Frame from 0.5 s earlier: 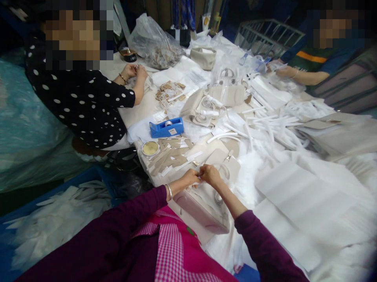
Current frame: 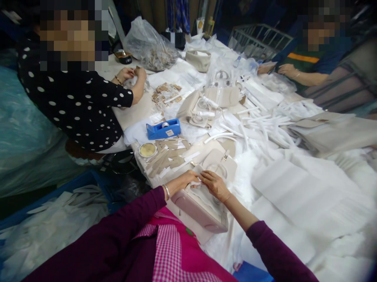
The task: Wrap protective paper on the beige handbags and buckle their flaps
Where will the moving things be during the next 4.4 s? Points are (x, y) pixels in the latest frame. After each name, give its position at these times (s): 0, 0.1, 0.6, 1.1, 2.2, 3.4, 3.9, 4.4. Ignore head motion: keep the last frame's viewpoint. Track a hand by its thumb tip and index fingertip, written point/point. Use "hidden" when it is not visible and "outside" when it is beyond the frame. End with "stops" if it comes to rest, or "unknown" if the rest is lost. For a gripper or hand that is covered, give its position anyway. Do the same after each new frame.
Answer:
white protective paper wrap: (197, 179) (197, 179) (202, 178) (207, 180) (205, 182) (207, 178) stops
left hand: (200, 182)/(200, 182) (202, 182)/(201, 183) (205, 182)/(202, 183) (208, 186)/(205, 181) (206, 185)/(201, 176) (203, 182)/(203, 178) (204, 183)/(204, 180) (206, 181)/(204, 178)
right hand: (204, 182)/(197, 178) (205, 181)/(198, 176) (244, 225)/(240, 216) outside outside (201, 187)/(204, 186) (206, 185)/(208, 181) unknown

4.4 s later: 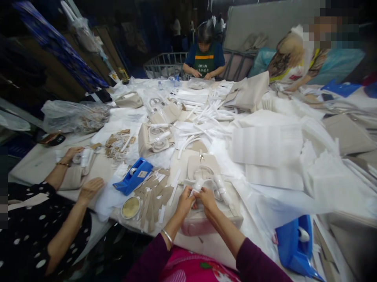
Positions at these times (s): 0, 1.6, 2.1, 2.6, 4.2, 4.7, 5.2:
beige handbag with buckle flap: (209, 202) (198, 200) (198, 249) (173, 236) (184, 186) (189, 195) (195, 202)
white protective paper wrap: (196, 188) (182, 208) (169, 215) (158, 216) hidden hidden hidden
left hand: (197, 194)/(195, 192) (201, 218)/(203, 206) (181, 185)/(196, 189) (153, 205)/(159, 198) (169, 174)/(164, 165) unknown

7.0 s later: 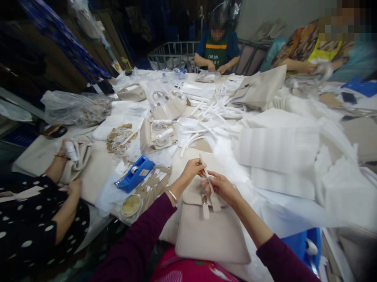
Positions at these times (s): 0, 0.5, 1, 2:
beige handbag with buckle flap: (210, 223) (210, 223) (207, 223) (206, 235)
beige tag with thin strap: (211, 188) (218, 184) (223, 187) (210, 197)
left hand: (205, 163)/(204, 167) (204, 175)/(200, 171) (203, 171)/(201, 175) (202, 173)/(200, 174)
right hand: (212, 175)/(205, 173) (218, 176)/(215, 174) (221, 185)/(221, 188) (206, 188)/(207, 180)

